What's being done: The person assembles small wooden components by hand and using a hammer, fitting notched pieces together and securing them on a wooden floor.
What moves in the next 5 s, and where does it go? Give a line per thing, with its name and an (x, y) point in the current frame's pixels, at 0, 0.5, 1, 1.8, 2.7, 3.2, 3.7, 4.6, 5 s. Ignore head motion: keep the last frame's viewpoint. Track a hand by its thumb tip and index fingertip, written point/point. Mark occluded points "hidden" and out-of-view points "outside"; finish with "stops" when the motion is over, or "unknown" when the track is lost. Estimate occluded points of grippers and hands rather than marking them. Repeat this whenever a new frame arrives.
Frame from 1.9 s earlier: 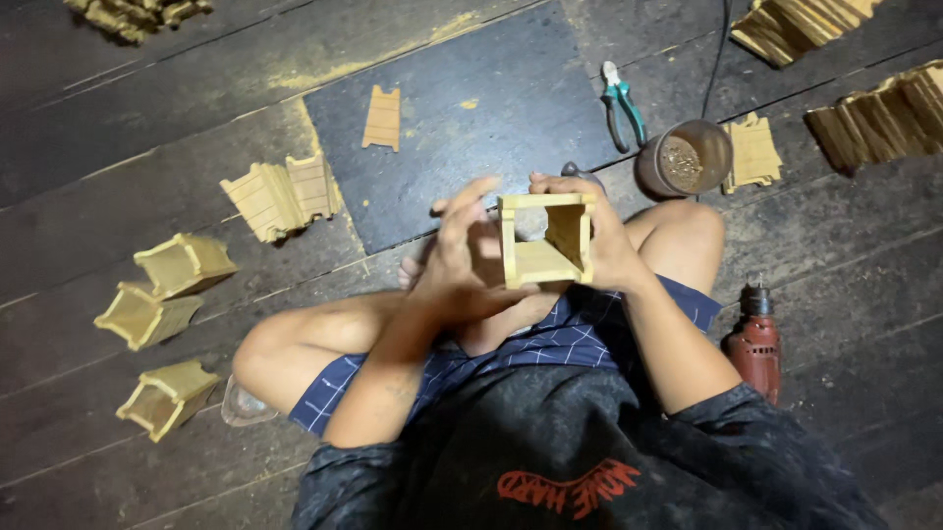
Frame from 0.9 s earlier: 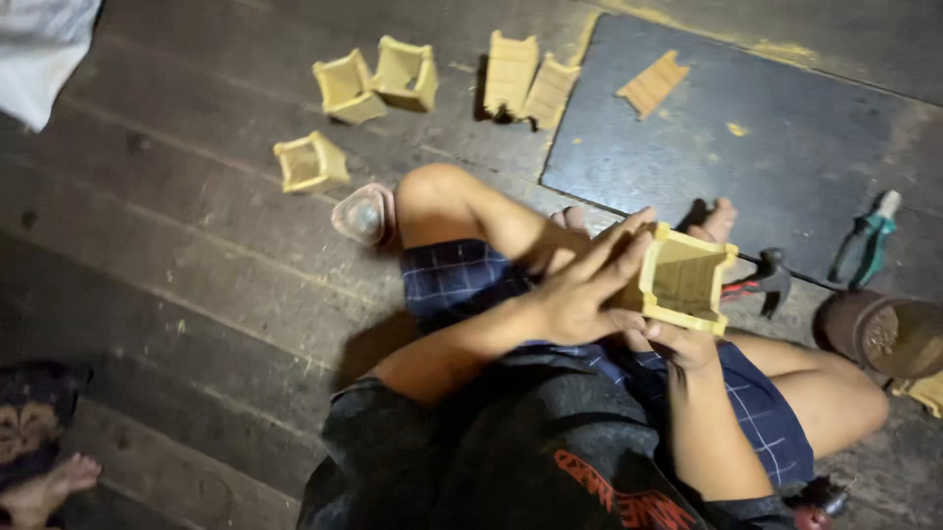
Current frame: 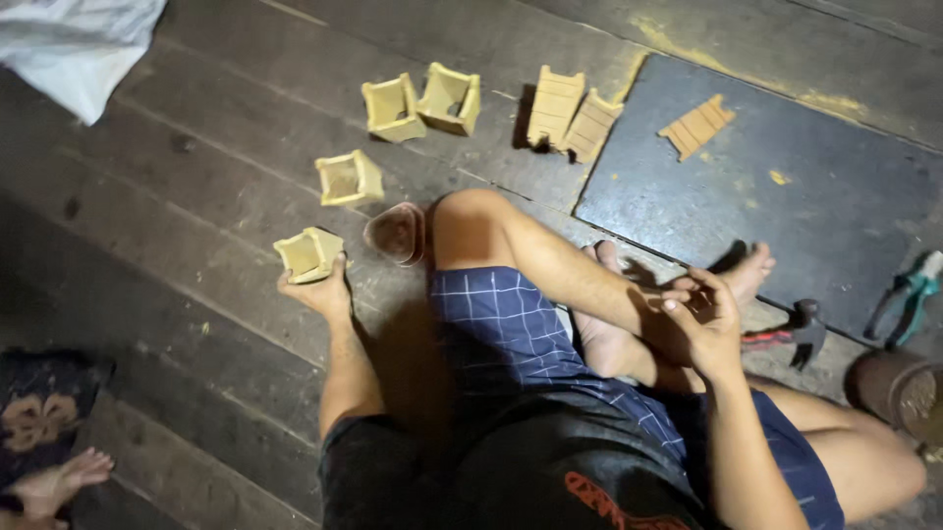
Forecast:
orange-brown notched wooden panel: (695, 127) (695, 127) (695, 127) (695, 127) (691, 116) (682, 109) stops
left hand: (342, 254)/(287, 269) (334, 237)/(266, 250) (564, 138)/(536, 65) (618, 178)/(624, 138) (685, 152)/(680, 107) (576, 119)/(549, 57) (562, 111)/(537, 58) (551, 115)/(528, 69) (562, 122)/(542, 66)
right hand: (671, 304)/(694, 270) (672, 304)/(694, 276) (682, 308)/(703, 287) (693, 303)/(710, 282) (695, 300)/(713, 276) stops

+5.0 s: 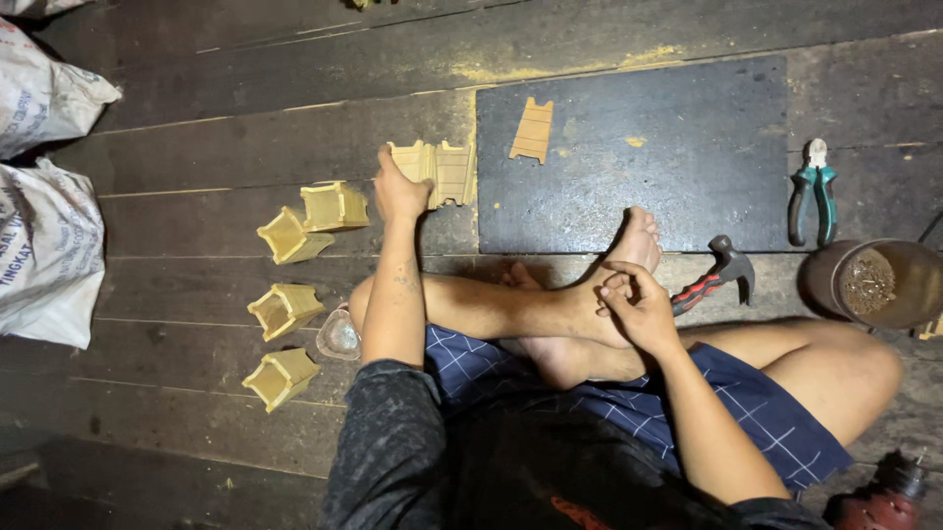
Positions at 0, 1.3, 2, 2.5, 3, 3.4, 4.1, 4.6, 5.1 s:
wide notched wooden panel: hidden outside outside outside outside (679, 116) (684, 130) (685, 128) (693, 123)
left hand: (428, 185)/(388, 150) (683, 209)/(677, 212) (688, 209)/(638, 189) (479, 165)/(421, 124) (417, 166)/(374, 136) (419, 197)/(380, 164) (493, 172)/(486, 128) (468, 155)/(468, 123) (477, 152)/(491, 128)
right hand: (601, 291)/(606, 262) (915, 307)/outside outside outside outside (674, 150)/(701, 108) (674, 168)/(703, 124) (672, 166)/(705, 124) (679, 156)/(711, 119)

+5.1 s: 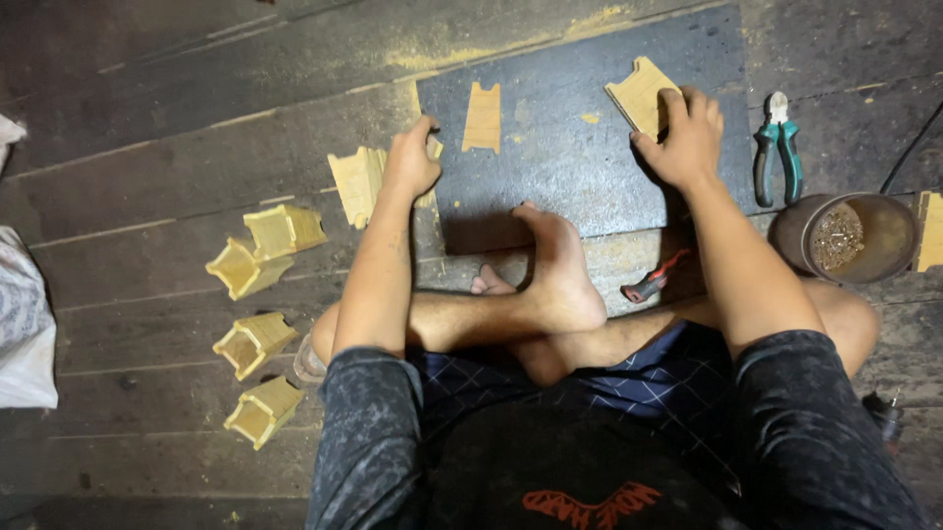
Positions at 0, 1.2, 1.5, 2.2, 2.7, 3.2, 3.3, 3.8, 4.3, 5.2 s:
wide notched wooden panel: (645, 97) (755, 171) (704, 185) (600, 185) (601, 171) (604, 175) (606, 174) (611, 169) stops
narrow yellow grooved wooden panel: (427, 149) (570, 143) (558, 148) stops
narrow brown notched wooden panel: hidden (572, 136) (592, 189) (575, 210) hidden hidden hidden hidden hidden hidden
left hand: (425, 156)/(437, 128) (546, 170)/(553, 127) (578, 196)/(581, 183) (571, 212)/(575, 155) (573, 207)/(574, 154) (587, 214)/(595, 145) (591, 209)/(609, 146) (600, 204)/(618, 143) stops
right hand: (635, 135)/(663, 91) (727, 207)/(793, 174) (687, 221)/(751, 172) (613, 221)/(610, 161) (629, 200)/(638, 187) (625, 206)/(635, 196) (626, 205)/(638, 196) (628, 205)/(643, 194) (628, 202)/(644, 199) (797, 206)/(809, 192)

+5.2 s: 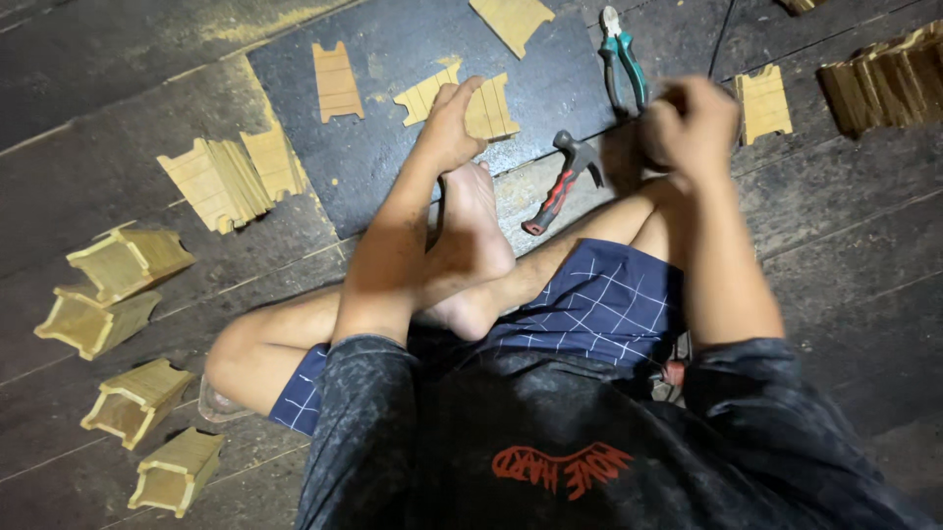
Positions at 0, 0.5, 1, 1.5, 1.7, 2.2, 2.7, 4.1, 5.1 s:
claw hammer with red and black handle: (563, 183) (563, 183) (563, 183) (563, 183) (563, 183) (563, 183) (563, 183) (563, 183) (579, 172)
right hand: (652, 104)/(658, 88) (675, 139)/(678, 138) (685, 121)/(688, 111) (669, 99)/(651, 88) (711, 125)/(707, 106) (675, 129)/(677, 125) (696, 133)/(686, 109) (511, 132)/(498, 111) (574, 194)/(594, 180)

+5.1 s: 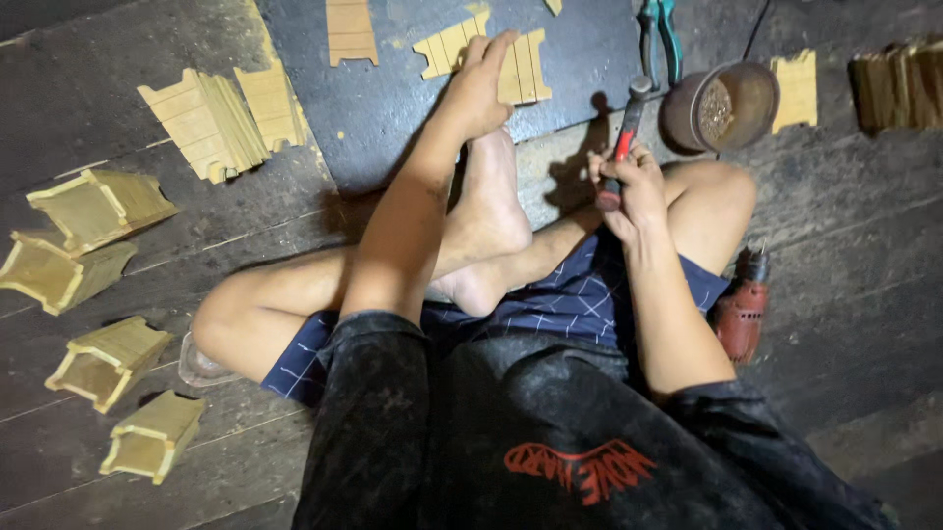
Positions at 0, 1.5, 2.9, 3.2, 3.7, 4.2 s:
claw hammer with red and black handle: (625, 140) (559, 120) (615, 114) (610, 104) (593, 122) (593, 122)
wide notched wooden panel: (517, 69) (510, 69) (529, 57) (549, 187) (548, 122) (458, 94)
narrow brown notched wooden panel: hidden hidden (562, 73) (609, 168) (597, 131) hidden
left hand: (505, 110)/(515, 26) (499, 100)/(510, 26) (517, 104)/(528, 14) (586, 225)/(530, 190) (526, 171)/(534, 87) (446, 134)/(460, 59)
right hand: (603, 165)/(626, 151) (561, 153)/(568, 108) (604, 141)/(627, 96) (588, 135)/(608, 86) (722, 85)/(715, 71) (693, 101)/(692, 98)

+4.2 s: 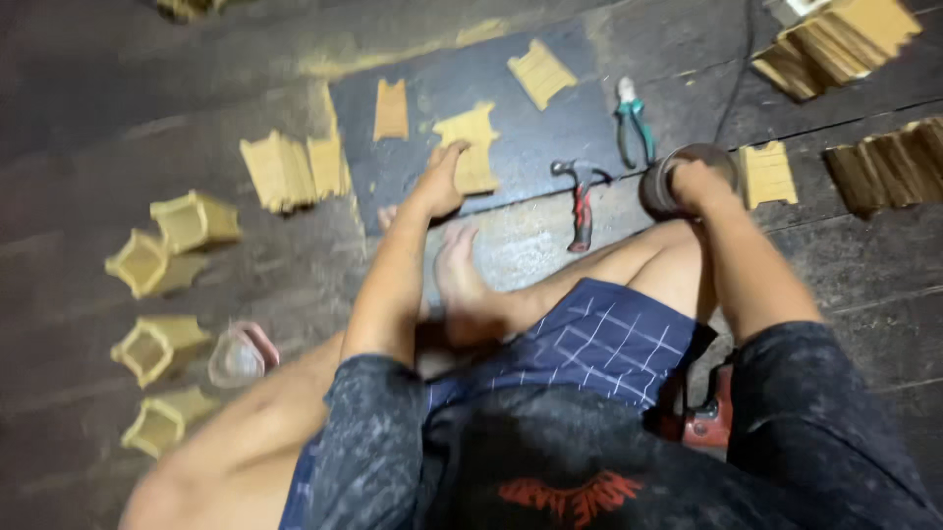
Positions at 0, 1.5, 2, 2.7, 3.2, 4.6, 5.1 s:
claw hammer with red and black handle: (581, 202) (581, 202) (581, 202) (581, 202) (581, 202) (459, 203) (465, 201)
wide notched wooden panel: (470, 168) (462, 179) (455, 179) stops
left hand: (458, 197)/(472, 143) (432, 202)/(452, 157) (438, 210)/(432, 159) (432, 207)/(432, 161) (435, 208)/(430, 157) (434, 207)/(433, 203) (436, 207)/(433, 208)
right hand: (679, 186)/(681, 185) (599, 222)/(590, 214) (461, 201)/(460, 184) (444, 196)/(440, 181) (488, 204)/(500, 201) (477, 232)/(457, 197) (479, 237)/(461, 202)

